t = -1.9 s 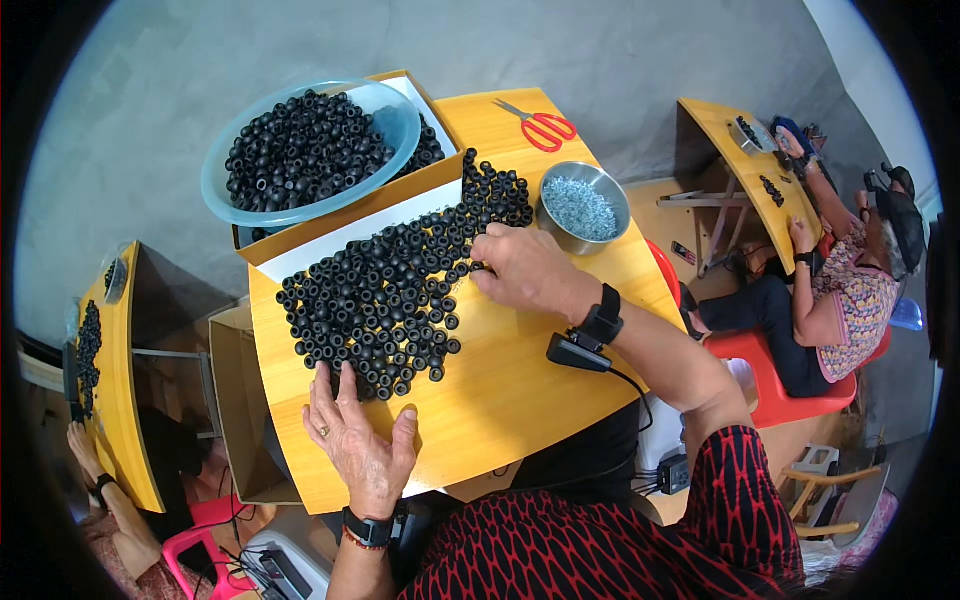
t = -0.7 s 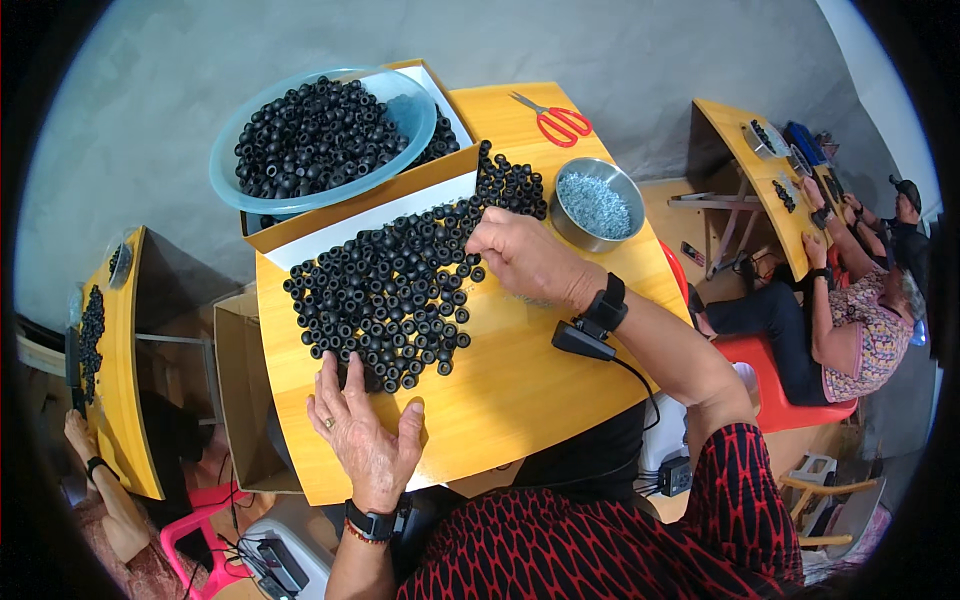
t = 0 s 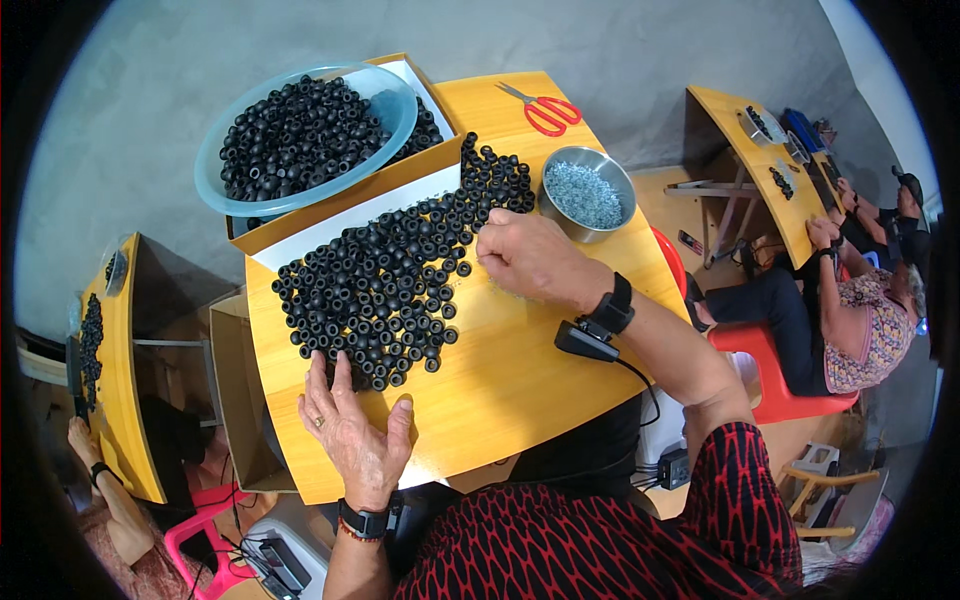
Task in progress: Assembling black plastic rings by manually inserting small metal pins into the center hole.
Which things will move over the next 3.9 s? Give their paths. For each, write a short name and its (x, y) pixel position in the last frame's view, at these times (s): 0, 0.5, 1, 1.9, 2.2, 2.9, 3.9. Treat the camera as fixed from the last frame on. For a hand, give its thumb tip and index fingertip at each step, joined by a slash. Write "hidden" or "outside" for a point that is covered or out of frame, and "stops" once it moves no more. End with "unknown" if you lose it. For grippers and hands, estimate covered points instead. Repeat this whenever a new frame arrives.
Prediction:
left hand: (400, 403)/(340, 358) (406, 400)/(340, 358) (404, 402)/(343, 360) (410, 403)/(349, 361) (405, 407)/(346, 366) (206, 276)/(179, 261) (240, 159)/(209, 131)
right hand: (492, 257)/(493, 257) (479, 290)/(474, 288) (464, 337)/(444, 287) (423, 302)/(416, 277) (431, 264)/(429, 232) (332, 112)/(377, 128) (271, 104)/(295, 121)

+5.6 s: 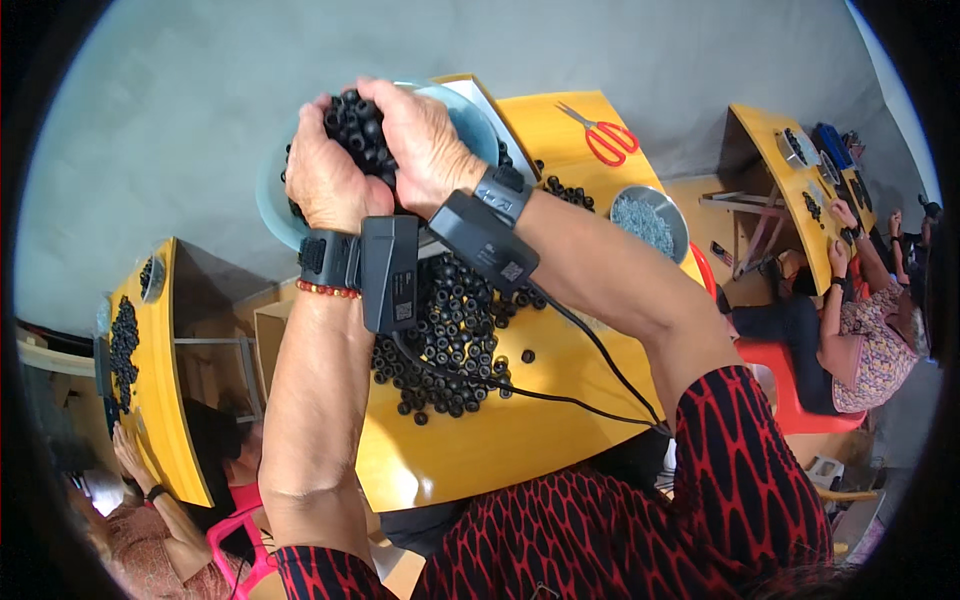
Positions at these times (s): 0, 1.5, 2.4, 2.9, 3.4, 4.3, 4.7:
handful of black plastic rings: (357, 132) (531, 362) (516, 355) stops
left hand: (311, 107)/(331, 96) (508, 348)/(519, 323) (483, 352)/(499, 313) (460, 373)/(475, 308) (455, 370)/(463, 308) (460, 370)/(459, 312) (419, 390)/(430, 323)
right hand: (364, 86)/(347, 98) (541, 346)/(531, 326) (535, 348)/(525, 313) (553, 336)/(521, 312) (566, 330)/(535, 316) (601, 335)/(558, 333) (596, 395)/(546, 423)

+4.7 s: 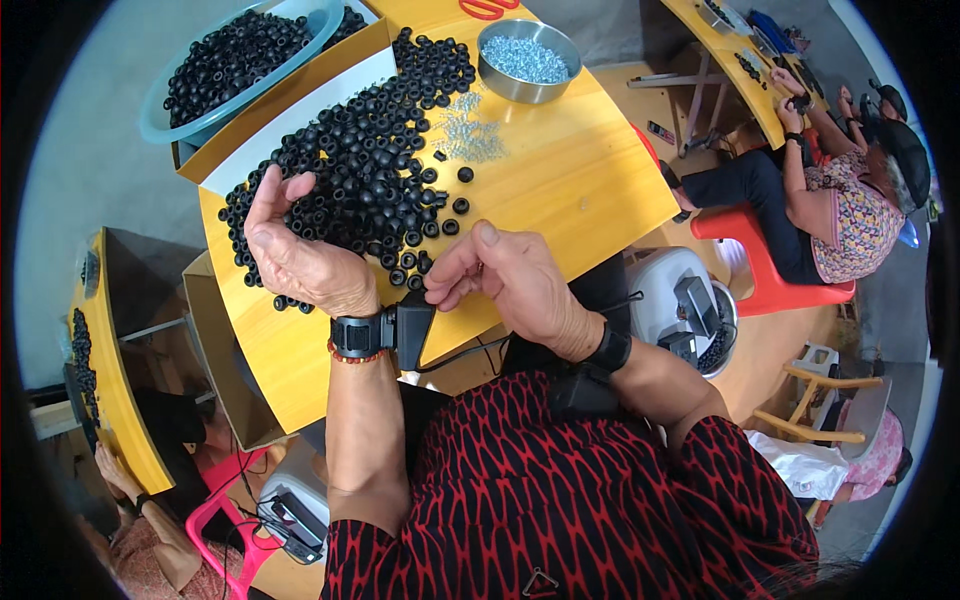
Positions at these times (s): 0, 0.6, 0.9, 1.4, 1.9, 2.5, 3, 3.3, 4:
left hand: (250, 229)/(273, 169) (313, 242)/(334, 210) (356, 285)/(354, 265) (412, 291)/(386, 254) (409, 293)/(388, 252) (375, 287)/(356, 281) (316, 284)/(313, 289) (305, 279)/(296, 289) (268, 262)/(253, 262)
right hand: (485, 214)/(437, 272) (429, 238)/(408, 279) (501, 162)/(489, 159) (450, 215)/(430, 194) (449, 158)/(434, 146) (642, 213)/(633, 200) (705, 273)/(695, 266) (778, 306)/(774, 295) (649, 449)/(651, 445)

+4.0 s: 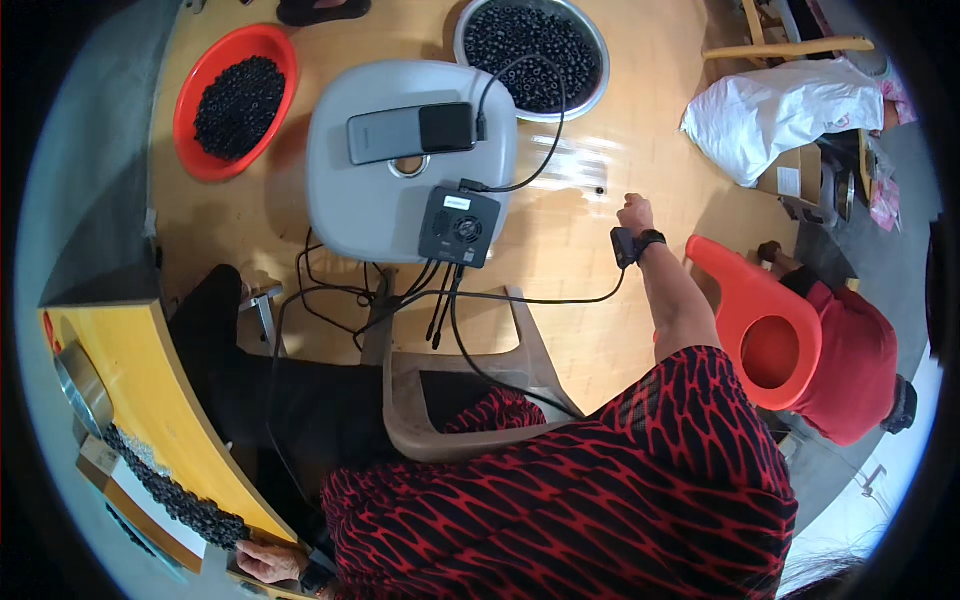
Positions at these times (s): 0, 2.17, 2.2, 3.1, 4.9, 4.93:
black plastic ring: (600, 190) outside outside outside (306, 582) (307, 583)
left hand: (237, 543)/(239, 541) outside/(260, 598) outside (308, 587)/(294, 589) (297, 552)/(288, 549) (298, 552)/(289, 549)
right hand: (623, 209)/(623, 200) (305, 507)/(288, 487) (304, 551)/(288, 533) outside/(303, 591) (272, 567)/(267, 560) (276, 567)/(271, 561)

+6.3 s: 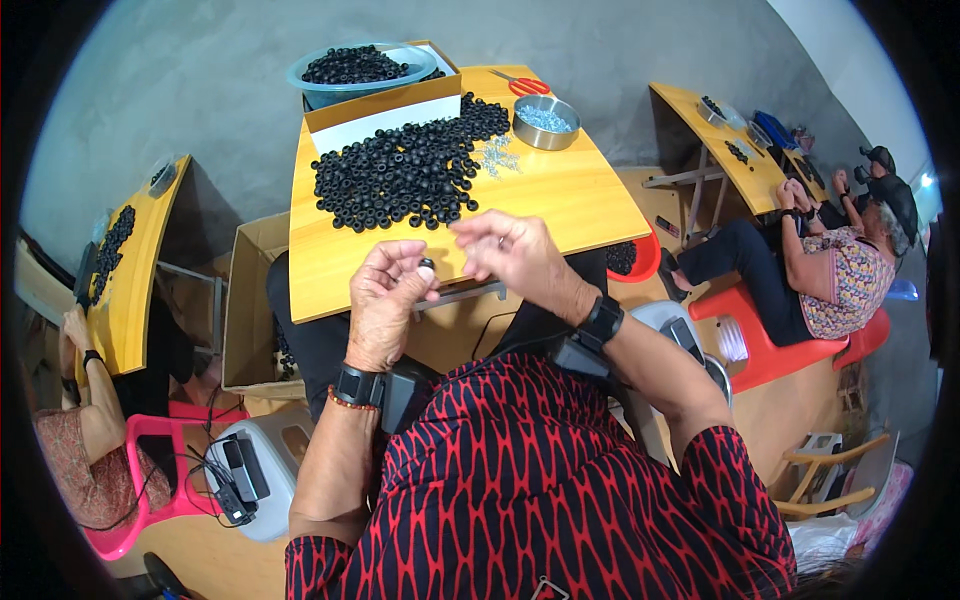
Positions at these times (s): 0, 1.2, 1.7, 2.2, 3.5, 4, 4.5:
black plastic ring: (426, 265) (432, 267) (444, 270) (446, 271) (459, 281) stops
left hand: (426, 271)/(423, 257) (430, 270)/(430, 260) (442, 273)/(441, 261) (448, 275)/(439, 257) (455, 286)/(451, 274) stops
right hand: (469, 250)/(455, 241) (475, 258)/(475, 255) (459, 272)/(451, 264) (484, 247)/(474, 246) (468, 264)/(470, 267) stops

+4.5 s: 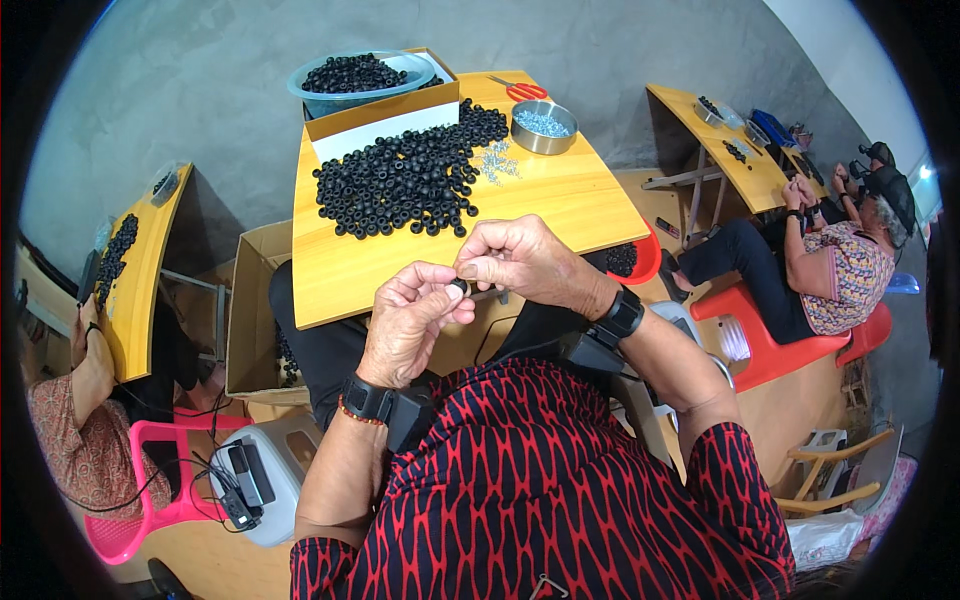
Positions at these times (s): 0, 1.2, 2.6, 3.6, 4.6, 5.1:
black plastic ring: (459, 285) (458, 285) (455, 283) (453, 283) (451, 278) (433, 271)
left hand: (451, 289)/(452, 273) (451, 290)/(450, 276) (438, 281)/(445, 279) (437, 280)/(443, 281) (434, 275)/(444, 283) (423, 268)/(429, 275)
right hand: (463, 271)/(464, 270) (464, 281)/(464, 275) (457, 306)/(471, 287) (457, 304)/(467, 283) (454, 294)/(476, 277) (436, 293)/(461, 275)

